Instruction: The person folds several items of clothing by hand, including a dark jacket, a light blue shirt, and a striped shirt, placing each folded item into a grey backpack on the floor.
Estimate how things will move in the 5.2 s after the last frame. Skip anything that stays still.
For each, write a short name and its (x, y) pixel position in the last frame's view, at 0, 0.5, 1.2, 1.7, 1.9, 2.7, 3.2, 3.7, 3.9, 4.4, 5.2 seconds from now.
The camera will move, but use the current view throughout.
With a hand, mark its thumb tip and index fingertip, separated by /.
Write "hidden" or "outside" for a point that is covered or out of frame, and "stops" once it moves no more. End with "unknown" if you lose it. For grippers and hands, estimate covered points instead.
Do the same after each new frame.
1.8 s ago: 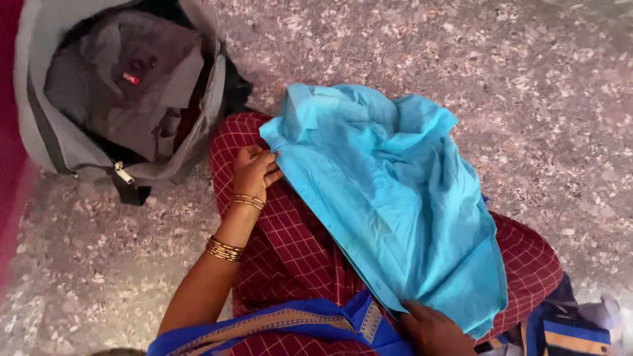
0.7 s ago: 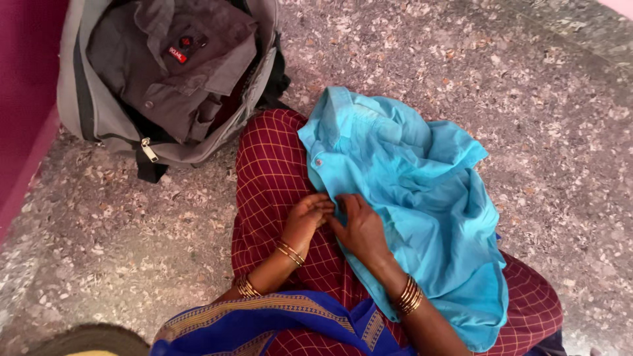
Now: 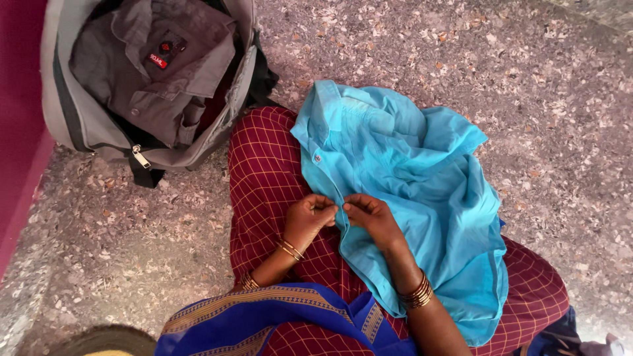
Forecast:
left hand: (336, 207)/(333, 205) (340, 206)/(338, 205) (339, 206)/(341, 205) (342, 206)/(344, 206) (345, 207)/(345, 206) (345, 209)/(347, 208) (352, 209)/(341, 199) (367, 171)/(358, 161) (359, 193)/(353, 187) (373, 232)/(371, 231) (380, 242)/(374, 240)
right hand: (345, 207)/(341, 202) (357, 207)/(356, 193) (353, 208)/(364, 205) (356, 209)/(368, 210) (356, 210)/(367, 209) (353, 213)/(365, 205) (365, 213)/(375, 194) (382, 230)/(386, 219) (393, 227)/(387, 220) (392, 235)/(382, 231) (392, 248)/(392, 240)

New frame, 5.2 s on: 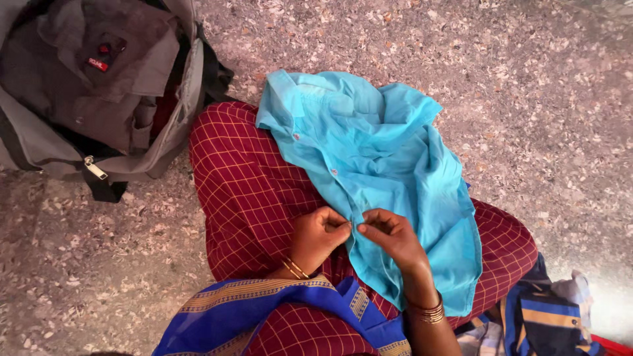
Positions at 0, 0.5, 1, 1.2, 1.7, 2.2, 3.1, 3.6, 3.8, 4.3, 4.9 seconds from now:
light blue shirt: (382, 176) (380, 178) (382, 179) (382, 179) (380, 179) (380, 179) (379, 170) (381, 158) (386, 160) stops
left hand: (349, 225)/(344, 225) (353, 226)/(350, 226) (354, 225)/(352, 224) (355, 224)/(352, 224) (354, 221)/(355, 221) (353, 224)/(353, 223) (367, 197)/(363, 204) (376, 191)/(371, 191) (384, 222)/(375, 218) (381, 223)/(377, 222) (375, 222)/(374, 220)
right hand: (363, 230)/(362, 222) (366, 222)/(374, 216) (363, 225)/(365, 225) (364, 226)/(366, 223) (361, 227)/(367, 221) (361, 229)/(365, 221) (375, 215)/(384, 207) (388, 211)/(387, 206) (393, 219)/(390, 210) (396, 225)/(399, 206) (394, 234)/(404, 219)

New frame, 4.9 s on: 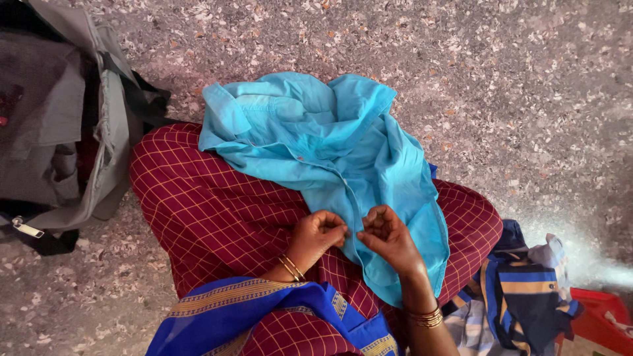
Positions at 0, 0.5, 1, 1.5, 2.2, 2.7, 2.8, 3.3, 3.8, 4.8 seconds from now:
left hand: (343, 227)/(342, 225) (348, 235)/(350, 235) (347, 231)/(344, 230) (347, 231)/(346, 231) (343, 230)/(342, 224) (341, 224)/(336, 220) (341, 225)/(336, 220) (340, 199)/(334, 193) (340, 216)/(338, 210) (359, 240)/(359, 242)
right hand: (362, 237)/(370, 220) (358, 234)/(370, 221) (353, 241)/(364, 239) (357, 236)/(369, 236) (351, 232)/(361, 225) (351, 229)/(363, 223) (353, 230)/(366, 218) (362, 252)/(376, 228) (385, 237)/(385, 231) (369, 251)/(377, 247)

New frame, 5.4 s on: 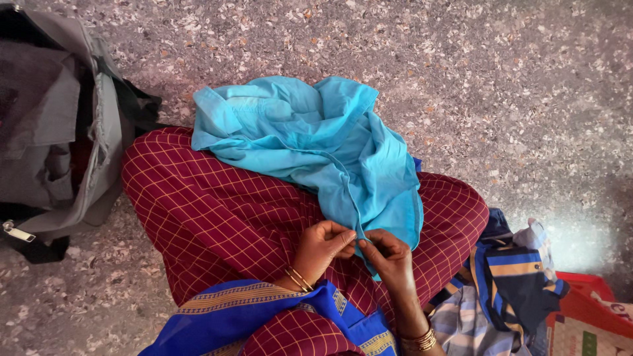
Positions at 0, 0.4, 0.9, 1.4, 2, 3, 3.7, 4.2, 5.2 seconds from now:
light blue shirt: (326, 153) (326, 153) (326, 153) (328, 153) (321, 152) (328, 151) (388, 67) (384, 112) (337, 79)
left hand: (351, 233)/(352, 235) (352, 234)/(351, 236) (345, 233)/(347, 234) (346, 232)/(341, 229) (331, 206)/(325, 196) (218, 127)/(208, 98) outside (296, 78)/(301, 73) outside
right hand: (361, 242)/(359, 236) (359, 240)/(359, 236) (352, 243)/(358, 234) (356, 240)/(360, 236) (360, 247)/(371, 228) (391, 192)/(383, 177) (585, 128)/(584, 117) (344, 186)/(358, 173) (317, 127)/(323, 110)

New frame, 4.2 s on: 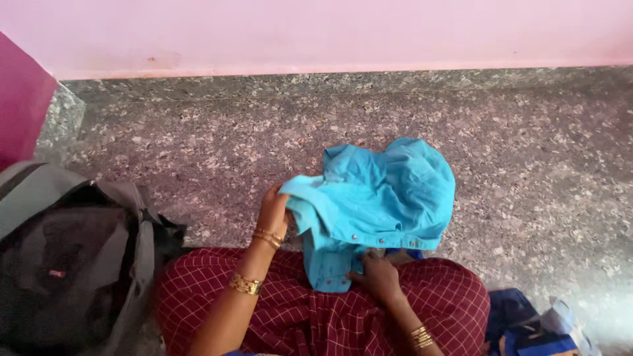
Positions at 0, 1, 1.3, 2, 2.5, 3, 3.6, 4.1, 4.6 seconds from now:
light blue shirt: (371, 201) (319, 189) (379, 192) (255, 194) (264, 184) (289, 160) (289, 171) (274, 174) (279, 172)
left hand: (288, 190)/(292, 185) (268, 135)/(266, 116) (313, 248)/(314, 231) (120, 184)/(122, 180) (250, 252)/(247, 239) (208, 196)/(191, 190) (185, 195)/(186, 197) (165, 201)/(166, 197) (168, 213)/(171, 208)
right hand: (349, 275)/(361, 259) (314, 225)/(318, 209) (455, 203)/(478, 182) (320, 118)/(325, 105) (365, 164)/(370, 162) (360, 209)/(369, 189) (363, 209)/(363, 205) (325, 168)/(322, 168) (372, 168)/(370, 162)

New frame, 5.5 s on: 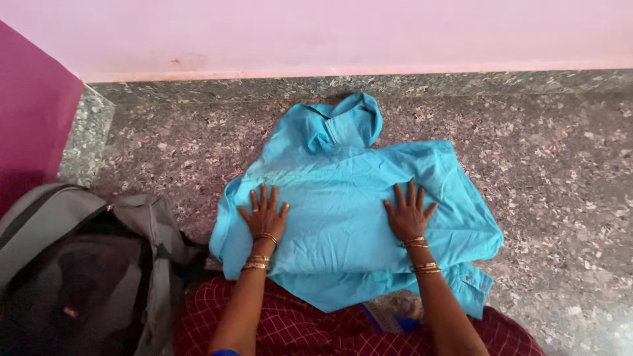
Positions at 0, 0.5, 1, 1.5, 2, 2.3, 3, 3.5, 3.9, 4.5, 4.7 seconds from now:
light blue shirt: (346, 213) (341, 198) (342, 200) (358, 214) (338, 209) (335, 209) (331, 190) (354, 198) (354, 219) (358, 229) (358, 234)
left hand: (288, 205)/(274, 187) (277, 176)/(267, 158) (267, 270)/(279, 253) (254, 279)/(265, 270) (353, 271)/(355, 259) (304, 241)/(310, 241) (299, 216)/(300, 225) (291, 219)/(302, 227) (314, 241)/(311, 236) (360, 319)/(359, 306) (307, 275)/(299, 258)
right hand: (386, 203)/(399, 184) (389, 173)/(398, 156) (486, 306)/(486, 303) (498, 282)/(494, 275) (490, 221)/(485, 219) (457, 221)/(460, 215) (454, 193)/(452, 191) (519, 211)/(517, 214) (509, 289)/(514, 282) (407, 279)/(418, 245) (452, 278)/(452, 252)

